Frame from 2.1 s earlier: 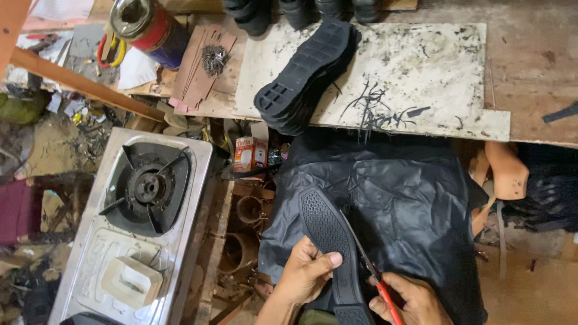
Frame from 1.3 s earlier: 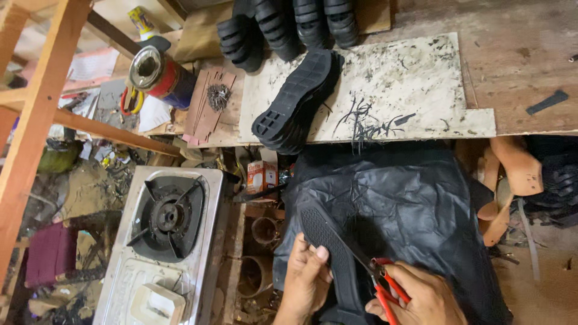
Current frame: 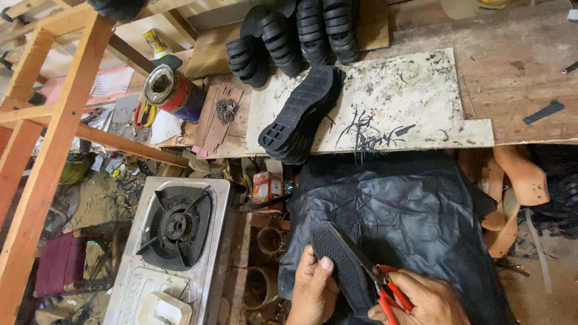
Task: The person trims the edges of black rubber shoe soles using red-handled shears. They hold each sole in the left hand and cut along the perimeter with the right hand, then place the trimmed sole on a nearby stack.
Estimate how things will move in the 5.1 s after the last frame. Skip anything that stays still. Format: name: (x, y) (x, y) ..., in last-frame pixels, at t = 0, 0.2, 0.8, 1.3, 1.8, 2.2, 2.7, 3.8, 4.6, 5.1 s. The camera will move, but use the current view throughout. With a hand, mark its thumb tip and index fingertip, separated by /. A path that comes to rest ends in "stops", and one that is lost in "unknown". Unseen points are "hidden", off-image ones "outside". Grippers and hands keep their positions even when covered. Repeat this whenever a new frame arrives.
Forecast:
red-handled shears: (378, 278) (386, 276) (394, 283) (387, 292) (380, 311) (383, 301) (364, 283) (336, 315) (333, 324) outside
black rubber shoe sole: (350, 278) (346, 273) (311, 275) (300, 288) (294, 312) outside (305, 317) (240, 280) (252, 295) (252, 287)
left hand: (326, 259)/(331, 246) (322, 255)/(325, 241) (299, 263)/(308, 255) (286, 278)/(298, 269) (281, 303)/(294, 294) (292, 323)/(306, 311) outside/(327, 311) (254, 291)/(258, 278) (267, 314)/(273, 298) (263, 305)/(259, 275)
right hand: (373, 311)/(381, 271) (388, 313)/(390, 276) (402, 314)/(397, 274) outside/(395, 290) outside/(387, 310) outside/(387, 309) (346, 317)/(352, 305) outside/(340, 308) outside/(334, 316) outside/(348, 321)

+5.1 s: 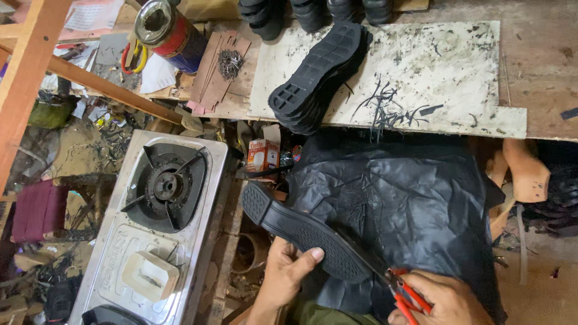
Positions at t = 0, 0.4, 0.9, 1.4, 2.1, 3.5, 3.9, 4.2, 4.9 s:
red-handled shears: (393, 281) (393, 280) (387, 278) (382, 275) (377, 272) (372, 268) (375, 268) (382, 262) (377, 274)
black rubber shoe sole: (303, 232) (303, 229) (313, 234) (315, 236) (318, 235) (288, 214) (298, 218) (318, 222) (329, 248)
left hand: (318, 252)/(309, 220) (313, 242)/(313, 223) (324, 252)/(316, 214) (313, 233)/(318, 214) (316, 232)/(315, 210) (282, 210)/(277, 189) (290, 213)/(287, 193) (318, 225)/(315, 202) (293, 223)/(302, 205)
right hand: (395, 317)/(397, 277) (396, 314)/(393, 282) (388, 312)/(388, 278) (390, 307)/(387, 275) (377, 303)/(377, 272) (371, 290)/(376, 265) (375, 293)/(379, 268) (381, 294)/(393, 283) (386, 288)/(381, 270)

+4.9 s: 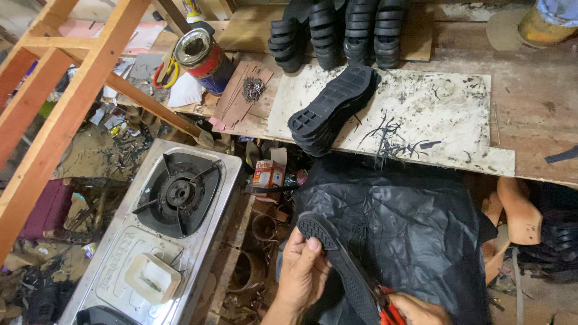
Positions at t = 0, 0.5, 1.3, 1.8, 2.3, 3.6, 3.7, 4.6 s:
red-handled shears: (380, 300) (384, 284) (411, 309) outside (407, 314) (379, 289) (386, 282) (419, 281)
black rubber shoe sole: (343, 264) (354, 266) (334, 276) (331, 286) (341, 288) (346, 279) (326, 280) (321, 279)
left hand: (313, 238)/(321, 223) (336, 259)/(345, 245) (334, 300)/(346, 279) (338, 315)/(351, 292) (344, 304)/(355, 285) (307, 237)/(334, 224) (300, 229)/(340, 228) (350, 280)/(353, 250)
right hand: (388, 314)/(384, 296) (375, 322)/(391, 273) outside/(421, 298) outside outside/(417, 309) (376, 321)/(386, 284) (382, 315)/(392, 279) (410, 311)/(429, 286)

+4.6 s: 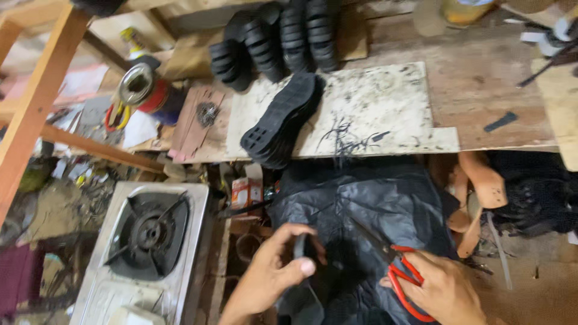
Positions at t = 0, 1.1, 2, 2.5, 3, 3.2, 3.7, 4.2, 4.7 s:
red-handled shears: (389, 253) (392, 255) (385, 260) (381, 296) (368, 298) (373, 303) (371, 303) (372, 298) (356, 293)
black rubber shoe sole: (307, 275) (391, 106) stops
black rubber shoe sole: (279, 113) (279, 113) (318, 219) (277, 238) (272, 244) (270, 246) (297, 256) (318, 261) (318, 271)
left hand: (313, 264)/(315, 236) (409, 133)/(388, 103) (320, 224)/(328, 221) (281, 248)/(277, 229) (282, 251)/(278, 237) (282, 251)/(277, 237) (301, 259)/(297, 248) (303, 259)/(293, 231) (307, 263)/(294, 229)
right hand: (386, 283)/(399, 256) (396, 272)/(407, 252) (384, 278)/(398, 257) (390, 324)/(386, 287) outside/(369, 291) outside/(377, 305) outside/(373, 301) outside/(383, 318) (361, 312)/(361, 285)

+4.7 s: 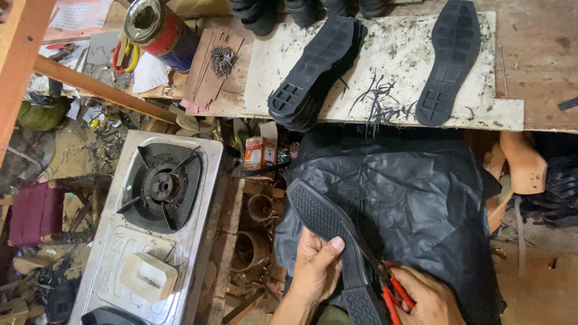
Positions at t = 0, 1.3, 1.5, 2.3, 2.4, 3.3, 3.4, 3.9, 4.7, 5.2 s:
red-handled shears: (383, 274) (392, 274) (397, 270) (408, 273) (409, 273) (412, 263) (412, 258) (412, 257) (422, 260) (441, 274)
black rubber shoe sole: (341, 246) (341, 250) (353, 243) (359, 208) (360, 208) (363, 221) (371, 227) (378, 234) (385, 258) (365, 269)
left hand: (340, 243)/(326, 202) (337, 246)/(325, 213) (354, 259)/(341, 211) (364, 221)/(359, 190) (365, 220)/(360, 188) (340, 195)/(342, 176) (348, 206)/(350, 185) (358, 216)/(359, 194) (369, 237)/(374, 218) (357, 257)/(365, 247)
right hand: (386, 293)/(389, 266) (389, 320)/(388, 285) (389, 306)/(393, 287) (401, 298)/(408, 282) (401, 296)/(408, 283) (404, 291)/(411, 271) (408, 287)/(416, 268) (405, 292)/(420, 268) (411, 296)/(426, 255) (436, 322)/(451, 267)

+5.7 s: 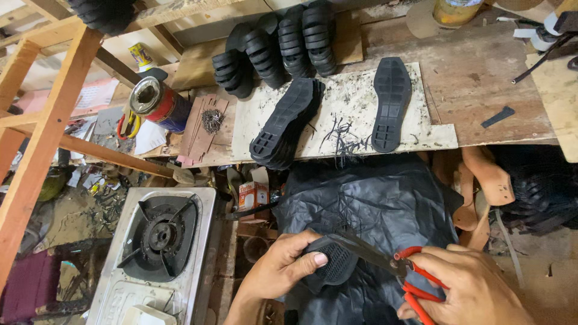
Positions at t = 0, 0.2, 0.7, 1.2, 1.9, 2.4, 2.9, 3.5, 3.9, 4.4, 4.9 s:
red-handled shears: (399, 267) (404, 272) (398, 251) (377, 223) (373, 253) (378, 258) (389, 266) (390, 269) (390, 268) (383, 260) (383, 272)
black rubber shoe sole: (330, 265) (332, 264) (349, 271) (328, 244) (294, 224) (298, 227) (293, 227) (298, 231) (302, 233) (306, 226) (304, 228)
left hand: (323, 257)/(331, 251) (324, 262)/(327, 256) (342, 269)/(348, 259) (328, 261)/(346, 242) (304, 235)/(303, 218) (310, 239)/(310, 223) (308, 240)/(310, 227) (317, 248)/(322, 239) (319, 256)/(324, 243) (310, 231)/(298, 204) (311, 236)/(300, 213)
right hand: (409, 309)/(409, 257) (417, 311)/(421, 272) (393, 296)/(393, 265) (366, 261)/(371, 245) (372, 292)/(379, 245) (374, 294)/(381, 257) (392, 304)/(393, 264) (395, 306)/(395, 275) (397, 305)/(396, 275) (380, 289)/(393, 273) (384, 305)/(388, 280)

